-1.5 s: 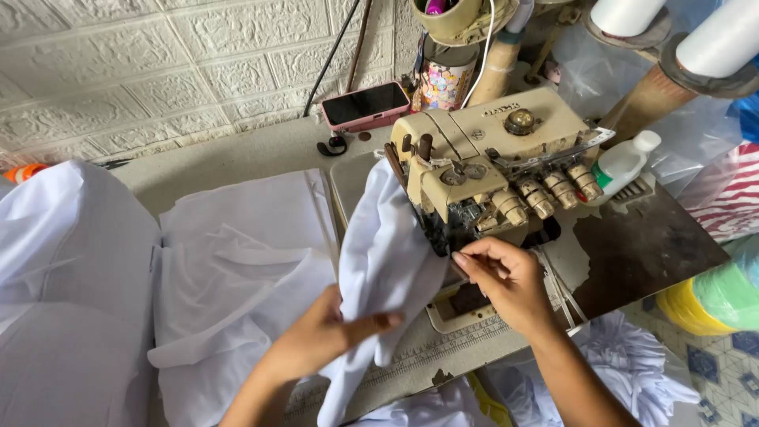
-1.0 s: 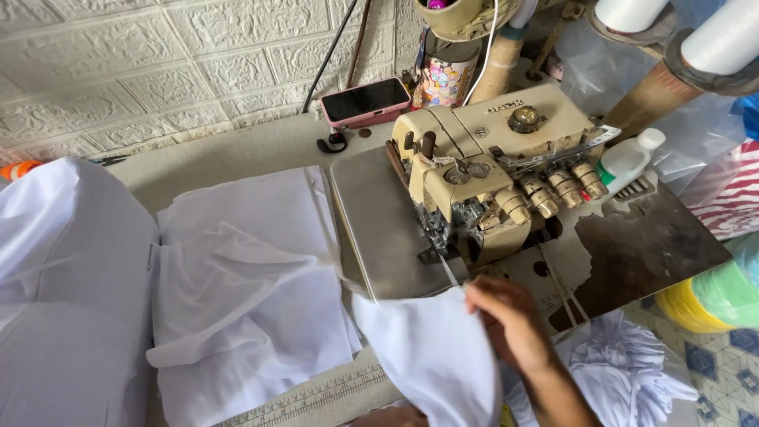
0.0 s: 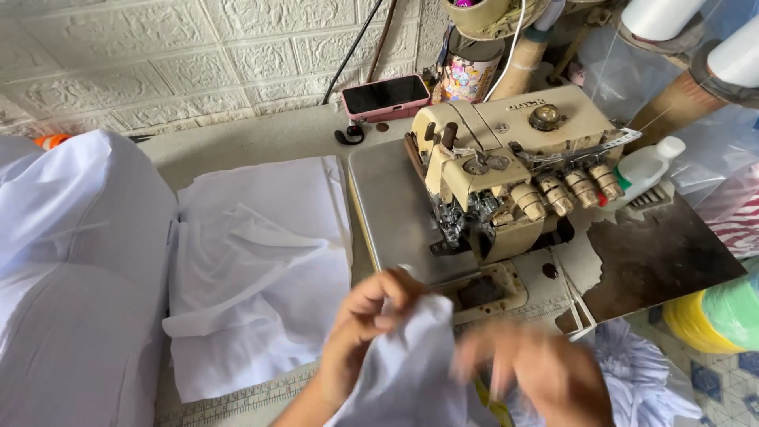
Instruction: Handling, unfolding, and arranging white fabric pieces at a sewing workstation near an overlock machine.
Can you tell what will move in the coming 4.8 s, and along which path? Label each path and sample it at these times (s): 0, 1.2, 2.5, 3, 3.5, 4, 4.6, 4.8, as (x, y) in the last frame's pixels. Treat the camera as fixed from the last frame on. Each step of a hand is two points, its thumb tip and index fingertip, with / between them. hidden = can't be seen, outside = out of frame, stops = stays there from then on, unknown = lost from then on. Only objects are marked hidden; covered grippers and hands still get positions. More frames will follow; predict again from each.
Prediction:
white fabric piece: (406, 374) (394, 381) (383, 403) (391, 366) (354, 332) (359, 344) (423, 345) (428, 352)
left hand: (388, 328)/(397, 315) (437, 335)/(382, 326) (441, 350)/(440, 348) (408, 295)/(407, 297) (450, 313)/(448, 268) (455, 286)/(439, 244) (410, 341)/(376, 291) (408, 389)/(402, 389)
right hand: (526, 364)/(497, 391) (484, 315)/(482, 297) (454, 380)/(413, 321) (482, 305)/(489, 290) (477, 270)/(469, 266) (452, 352)/(451, 355) (473, 374)/(471, 369) (475, 378)/(473, 374)

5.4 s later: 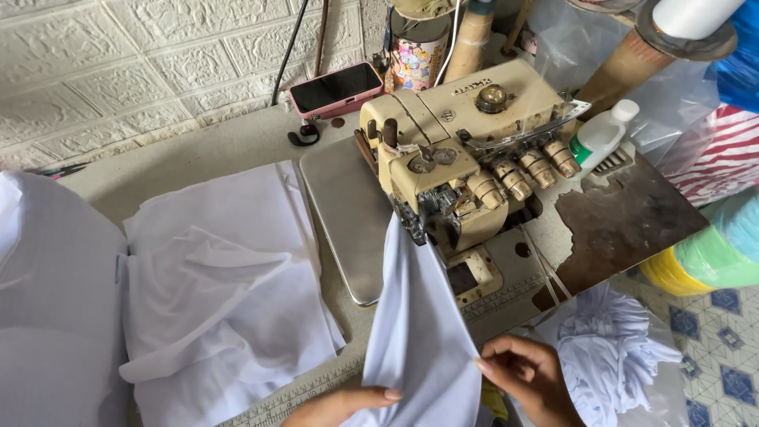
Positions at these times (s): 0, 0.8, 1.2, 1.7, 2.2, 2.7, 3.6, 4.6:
white fabric piece: (417, 338) (357, 287) (460, 321) (422, 374) (365, 420) outside (365, 407) (398, 298)
left hand: outside/(393, 395) (373, 340)/(382, 321) (433, 349)/(427, 302) (340, 324)/(360, 322) (343, 359)/(333, 372) (325, 345)/(303, 367) (225, 375)/(246, 373) (422, 300)/(383, 228)
right hand: (481, 367)/(479, 367) (442, 300)/(417, 279) (470, 259)/(472, 288) (560, 424)/(542, 404) (426, 378)/(413, 376) (435, 411)/(400, 353) (485, 402)/(471, 378) (447, 320)/(458, 247)

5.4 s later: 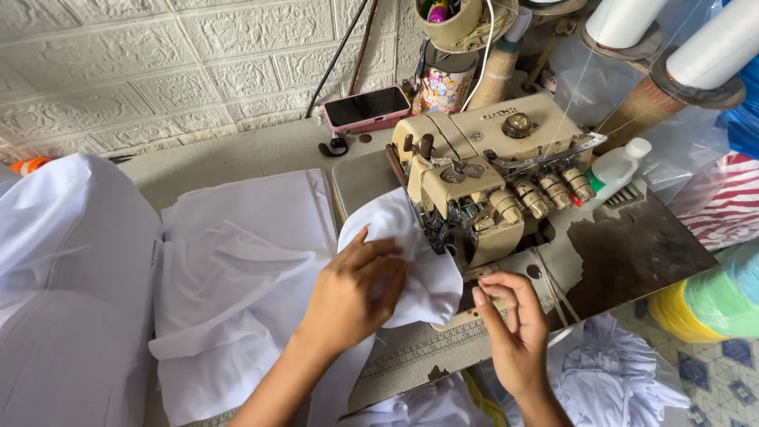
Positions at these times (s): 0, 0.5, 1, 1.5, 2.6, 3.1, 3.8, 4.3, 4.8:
white fabric piece: (409, 263) (430, 332) (431, 302) (422, 301) (422, 301) (395, 275) (402, 387) outside outside
left hand: (404, 274)/(409, 268) (381, 344)/(363, 331) (347, 314)/(361, 330) (344, 316)/(341, 340) (329, 330)/(340, 358) (377, 363)/(379, 376) (326, 408)/(332, 411) (336, 355)/(335, 347) (331, 347)/(332, 343)

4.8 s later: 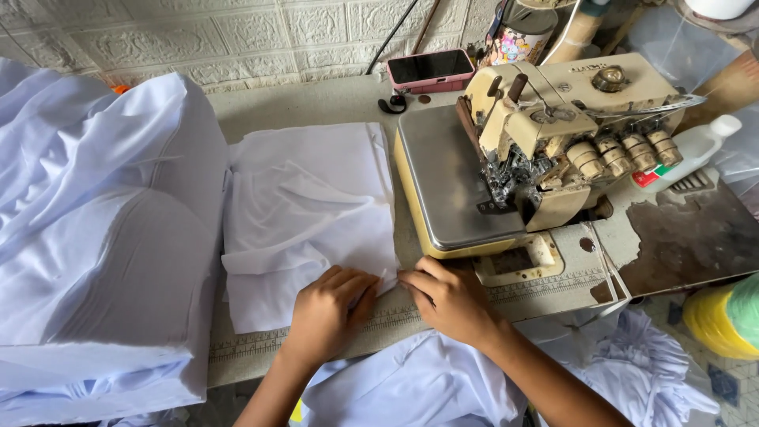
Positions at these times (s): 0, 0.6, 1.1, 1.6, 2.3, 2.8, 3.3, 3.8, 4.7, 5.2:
white fabric piece: (308, 208) (311, 204) (305, 202) (313, 179) (304, 194) (410, 216) (420, 276) (393, 279) (449, 303) (461, 309)
left hand: (374, 285)/(375, 282) (395, 281)/(395, 278) (370, 263)/(373, 263) (326, 207)/(327, 208) (232, 230)/(231, 231) (259, 139)/(274, 131) (372, 224)/(352, 243) (490, 256)/(491, 212) (435, 288)/(399, 296) (454, 352)/(442, 334)
right hand: (410, 280)/(399, 277) (411, 278)/(404, 278) (397, 279)/(403, 249) (376, 267)/(378, 250) (360, 134)/(359, 141) (732, 102)/(735, 74) (512, 223)/(511, 219) (507, 228)/(503, 209) (500, 329)/(506, 339) (508, 345)/(519, 348)

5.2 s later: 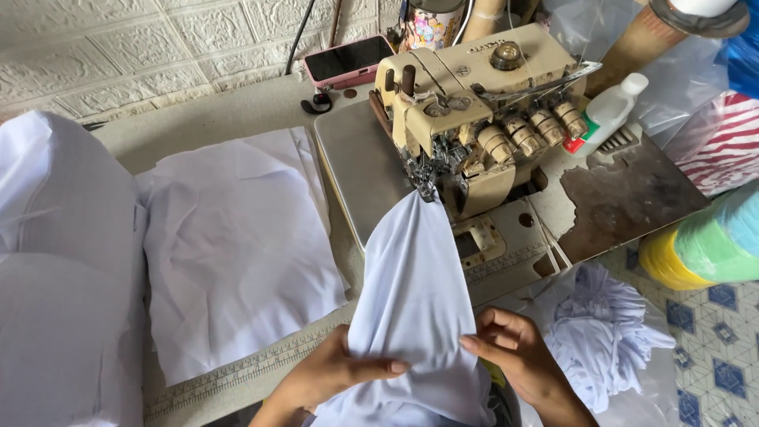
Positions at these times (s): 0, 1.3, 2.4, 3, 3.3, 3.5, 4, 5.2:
white fabric piece: (413, 314) (403, 262) (459, 280) (476, 296) (381, 311) (430, 327) (363, 306) (388, 288)
left hand: (401, 370)/(393, 347) (378, 335)/(399, 306) (432, 292)/(425, 246) (335, 273)/(353, 267) (341, 242)/(344, 234) (390, 288)/(396, 290) (245, 275)/(237, 282) (113, 281)/(122, 283)
right hand: (463, 343)/(475, 343) (465, 272)/(463, 278) (469, 226)/(464, 250) (625, 239)/(598, 239) (472, 347)/(444, 339) (519, 231)/(435, 232) (479, 260)/(471, 240) (611, 266)/(598, 235)

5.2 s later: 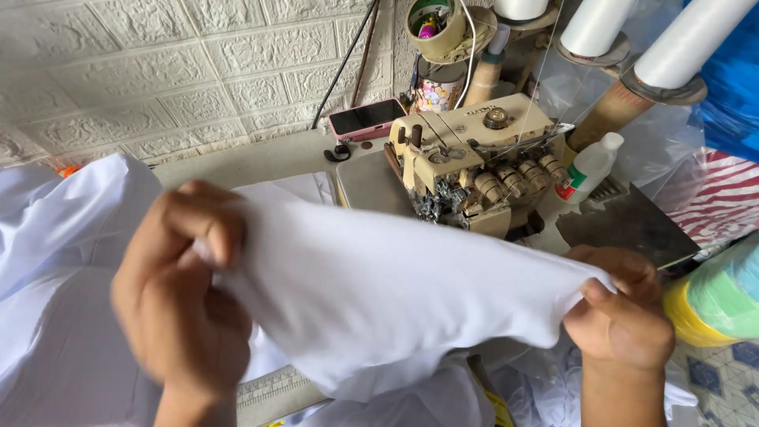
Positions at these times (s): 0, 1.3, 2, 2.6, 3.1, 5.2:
white fabric piece: (397, 291) (392, 328) (355, 308) (365, 319) (402, 334) (463, 319)
left hand: (213, 262)/(217, 263) (207, 325)/(229, 340) (433, 280)/(423, 239) (439, 271)/(422, 231) (409, 273)/(366, 232) (475, 385)/(499, 370)
right hand: (587, 288)/(574, 262) (556, 260)/(553, 257) (449, 253)/(443, 238) (448, 328)/(439, 316) (468, 354)/(466, 358) (469, 243)/(462, 254)

